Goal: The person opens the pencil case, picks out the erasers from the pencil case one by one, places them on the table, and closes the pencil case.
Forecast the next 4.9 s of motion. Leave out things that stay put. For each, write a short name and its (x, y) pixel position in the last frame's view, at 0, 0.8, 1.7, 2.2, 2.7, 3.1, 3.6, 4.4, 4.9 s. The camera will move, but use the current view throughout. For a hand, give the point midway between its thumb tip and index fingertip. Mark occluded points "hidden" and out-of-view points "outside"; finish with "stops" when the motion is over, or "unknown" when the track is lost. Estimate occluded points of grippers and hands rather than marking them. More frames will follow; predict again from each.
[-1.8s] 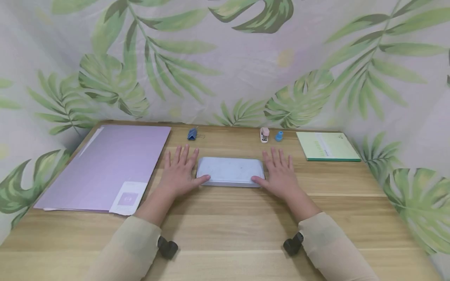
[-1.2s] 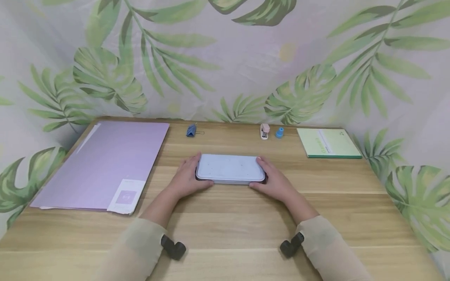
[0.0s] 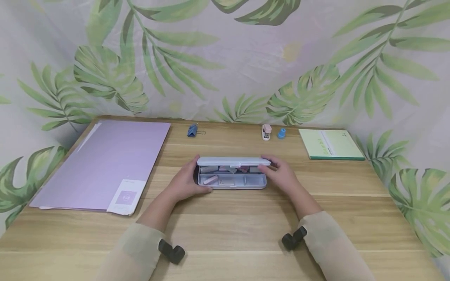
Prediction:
white eraser: (209, 169) (209, 169) (209, 170) (212, 168) (273, 164) (289, 170) (287, 173) stops
right hand: (251, 160) (256, 141) (208, 168) (211, 168) (269, 167) (285, 174) (281, 175) (223, 170) (222, 168)

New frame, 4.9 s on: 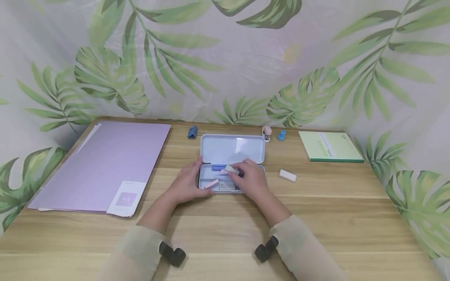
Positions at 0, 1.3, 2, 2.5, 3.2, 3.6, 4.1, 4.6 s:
pale green eraser: (232, 169) hidden (309, 178) stops
dark pink eraser: (243, 170) (243, 170) (242, 170) (268, 166) (319, 177) stops
right hand: (223, 170) (280, 169) (236, 173) (261, 167) (312, 176) (307, 173) (259, 174) (250, 172)

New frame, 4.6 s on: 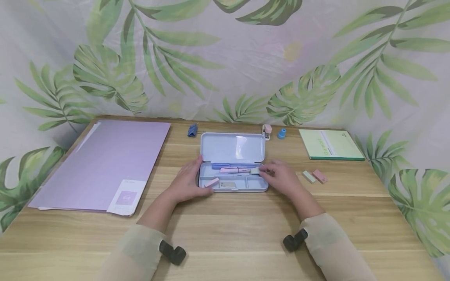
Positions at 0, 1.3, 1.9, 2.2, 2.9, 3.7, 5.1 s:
pale green eraser: (257, 171) (303, 174) (304, 190) stops
light pink eraser: (212, 183) (212, 183) (212, 183) (212, 183) (212, 183) (230, 175) (321, 190)
right hand: (251, 171) (292, 176) (296, 191) (284, 183) (210, 180) (226, 176) (313, 190)

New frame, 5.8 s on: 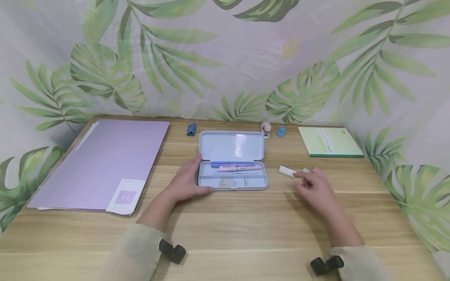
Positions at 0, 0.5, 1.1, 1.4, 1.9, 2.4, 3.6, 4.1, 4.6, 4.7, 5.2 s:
gray patterned eraser: (227, 183) (227, 183) (226, 183) (226, 183) (226, 182) (227, 182) (226, 184) (226, 184) (290, 172) (308, 175) (337, 188)
right hand: (283, 178) (230, 180) (224, 182) (224, 182) (226, 182) (226, 184) (224, 182) (225, 181) (287, 175) (303, 178) (332, 191)

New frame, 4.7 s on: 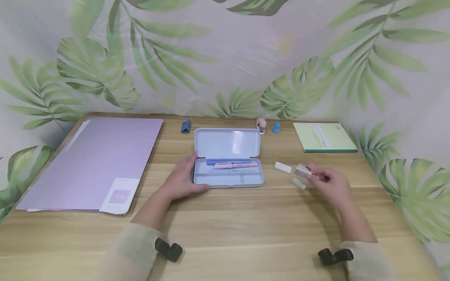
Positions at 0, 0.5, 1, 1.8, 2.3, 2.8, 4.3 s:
light blue pencil case: (228, 160) (228, 160) (228, 160) (228, 160) (228, 161) (226, 175) (227, 174)
gray patterned eraser: (304, 171) (333, 183) stops
right hand: (299, 174) (327, 186) (329, 182) (266, 146) (249, 137) (251, 164) (248, 173)

